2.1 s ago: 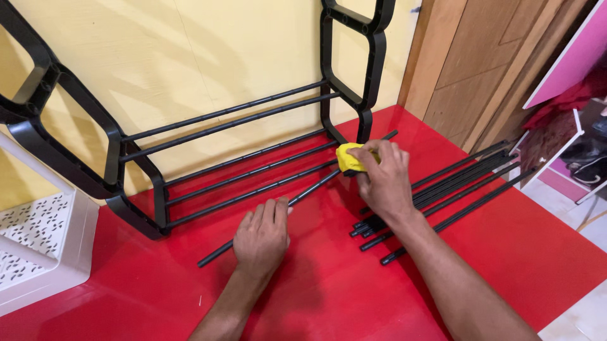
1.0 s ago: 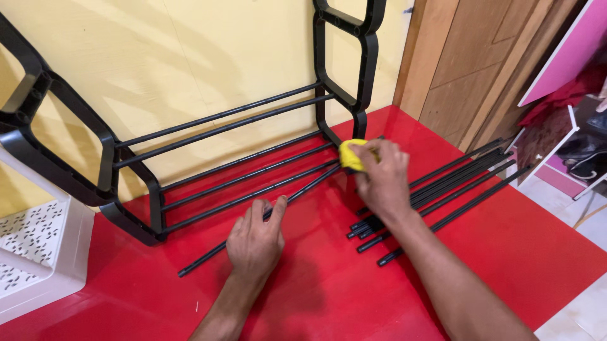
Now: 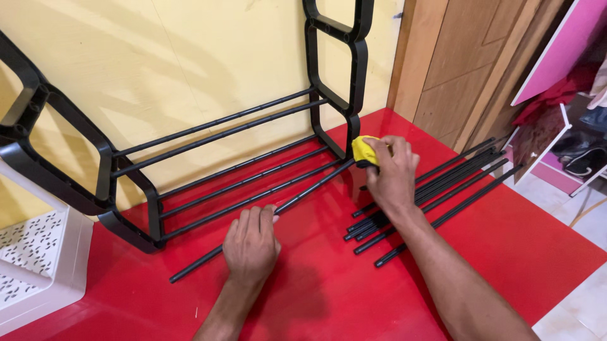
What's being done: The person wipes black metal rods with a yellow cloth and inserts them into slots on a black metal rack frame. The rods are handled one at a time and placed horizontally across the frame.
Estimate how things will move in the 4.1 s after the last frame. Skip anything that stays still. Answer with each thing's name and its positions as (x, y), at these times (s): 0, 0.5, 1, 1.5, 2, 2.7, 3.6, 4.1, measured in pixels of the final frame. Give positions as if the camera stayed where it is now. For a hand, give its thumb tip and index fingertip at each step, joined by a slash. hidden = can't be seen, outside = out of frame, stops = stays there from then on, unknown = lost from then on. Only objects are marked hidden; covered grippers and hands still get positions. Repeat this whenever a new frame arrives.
yellow and black cloth: (366, 152) (378, 148) (323, 181) (330, 181) (338, 187) (329, 199) (304, 200) (299, 209)
black metal rod: (275, 212) (274, 214) (272, 213) (267, 200) (430, 70) (326, 178) (314, 190) (315, 194)
left hand: (270, 215)/(269, 206) (267, 215)/(270, 207) (268, 217)/(268, 205) (279, 218)/(283, 202) (282, 219)/(276, 197) (276, 215)/(274, 204) (283, 218)/(272, 209) (286, 222)/(280, 212)
right hand: (369, 166)/(366, 141) (381, 160)/(380, 132) (329, 194)/(315, 172) (331, 193)/(326, 165) (339, 164)/(340, 158) (334, 182)/(328, 184) (315, 215)/(307, 202) (310, 221)/(301, 206)

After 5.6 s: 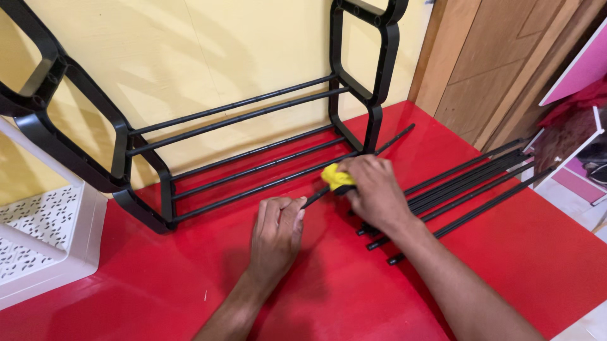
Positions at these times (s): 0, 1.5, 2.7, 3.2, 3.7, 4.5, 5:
yellow and black cloth: (339, 177) (352, 177) (350, 167) (348, 169) (336, 178) (347, 168) (359, 164)
black metal rod: (324, 190) (328, 194) (335, 178) (329, 180) (320, 187) (308, 191) (301, 198)
left hand: (301, 212)/(302, 198) (304, 214)/(301, 212) (296, 210)/(293, 197) (297, 212)/(291, 197) (296, 210)/(289, 199) (290, 206)/(283, 200) (296, 209)/(289, 195)
right hand: (349, 192)/(341, 169) (363, 190)/(351, 162) (361, 181)/(350, 162) (359, 181)/(348, 164) (352, 189)/(338, 172) (357, 186)/(350, 161) (367, 175)/(361, 154)

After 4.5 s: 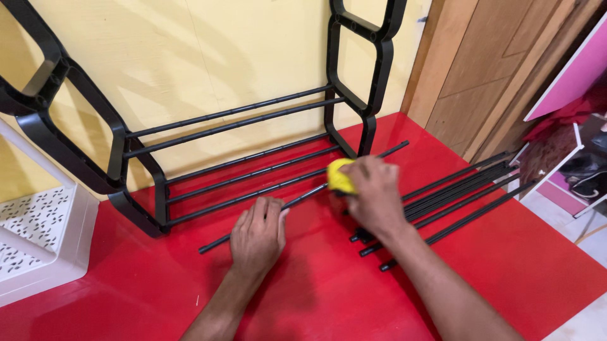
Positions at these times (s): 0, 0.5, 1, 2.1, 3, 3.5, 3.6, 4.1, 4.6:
yellow and black cloth: (341, 176) (352, 172) (360, 166) (369, 161) (369, 162) (364, 178) (357, 187) (360, 191) (360, 191)
black metal rod: (303, 197) (297, 204) (283, 209) (271, 209) (256, 206) (258, 197) (258, 196) (249, 192) (247, 178)
left hand: (285, 211)/(279, 205) (291, 214)/(285, 200) (290, 212)/(279, 201) (268, 217)/(276, 196) (260, 207)/(264, 195) (250, 209)/(255, 190) (251, 205)/(254, 190) (242, 200)/(247, 184) (241, 191)/(247, 170)
right hand: (350, 194)/(344, 169) (360, 183)/(355, 162) (368, 179)/(362, 156) (373, 175)/(374, 150) (374, 180)/(377, 152) (374, 184)/(369, 168) (371, 186)/(363, 170) (381, 159)/(388, 132) (359, 138)/(366, 115)

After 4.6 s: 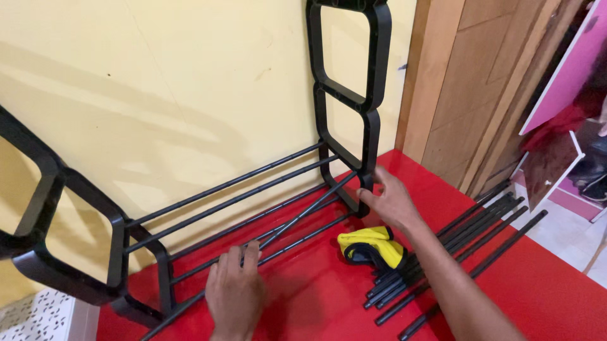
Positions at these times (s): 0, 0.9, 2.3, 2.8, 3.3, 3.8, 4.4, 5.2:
black metal rod: (254, 251) (247, 230) (218, 234) (192, 244) (201, 236) (206, 231) (206, 229) (198, 230)
black metal rod: (234, 200) (234, 200) (234, 200) (234, 200) (234, 200) (234, 200) (234, 200) (217, 191)
left hand: (250, 265)/(254, 243) (242, 244)/(252, 220) (60, 270)/(47, 276) (94, 282)/(79, 278) (90, 290)/(81, 274) (90, 290)/(86, 271) (99, 286)/(90, 268) (136, 273)/(112, 255)
right hand: (360, 191)/(364, 166) (361, 186)/(362, 157) (235, 257)/(227, 234) (137, 299)/(126, 285) (141, 290)/(130, 284) (144, 281)/(136, 279) (140, 280)/(127, 271) (134, 231)/(105, 214)

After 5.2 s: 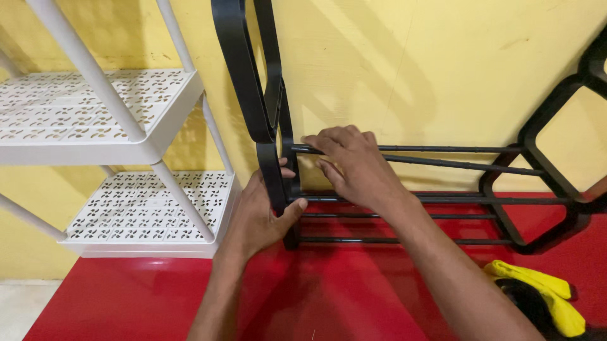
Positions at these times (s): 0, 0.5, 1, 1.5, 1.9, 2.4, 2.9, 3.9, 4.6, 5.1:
black metal rod: (417, 160) (419, 169) (420, 170) (418, 170) (417, 171) (410, 174) stops
left hand: (304, 202)/(289, 176) (301, 203)/(285, 163) (299, 203)/(285, 164) (301, 203)/(286, 164) (305, 205)/(288, 166) (301, 203)/(288, 166) (281, 224)/(297, 167) (289, 158)/(296, 156) (290, 161)/(298, 160) (268, 183)/(281, 182)
right hand: (322, 164)/(308, 139) (319, 174)/(303, 166) (325, 176)/(305, 167) (318, 177)/(305, 168) (311, 170)/(305, 164) (323, 153)/(303, 147) (387, 132)/(375, 121) (522, 167)/(525, 169) (521, 169)/(523, 171) (503, 195)/(501, 189)

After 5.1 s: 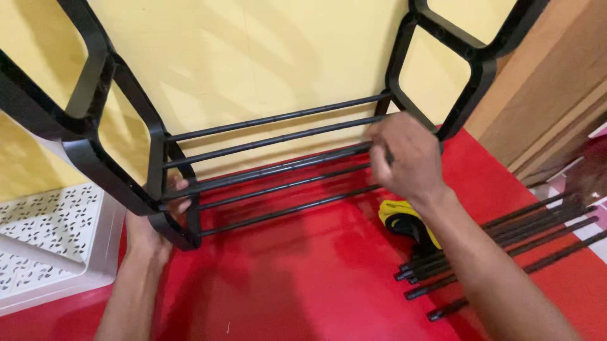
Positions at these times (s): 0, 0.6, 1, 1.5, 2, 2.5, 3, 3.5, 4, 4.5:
yellow and black cloth: (408, 225) (408, 225) (408, 225) (397, 202) (443, 207) (500, 216) (390, 224) (376, 228) (367, 243) (377, 241)
black metal rod: (486, 225) (486, 225) (486, 225) (486, 225) (486, 225) (498, 219) (435, 209) (427, 211) (418, 209) (411, 198)
left hand: (155, 182)/(173, 176) (176, 208)/(192, 198) (179, 210)/(192, 201) (209, 260)/(186, 245) (395, 267)/(398, 251) (417, 249)/(412, 243) (343, 221)/(348, 211) (342, 233)/(340, 224) (346, 238)/(337, 220) (356, 238)/(343, 219)
right hand: (380, 143)/(376, 138) (371, 166)/(374, 154) (364, 170)/(370, 157) (382, 211)/(390, 179) (443, 205)/(442, 183) (519, 200)/(503, 185) (399, 237)/(389, 218) (384, 247)/(378, 228) (373, 265)/(370, 248) (388, 263)/(384, 243)

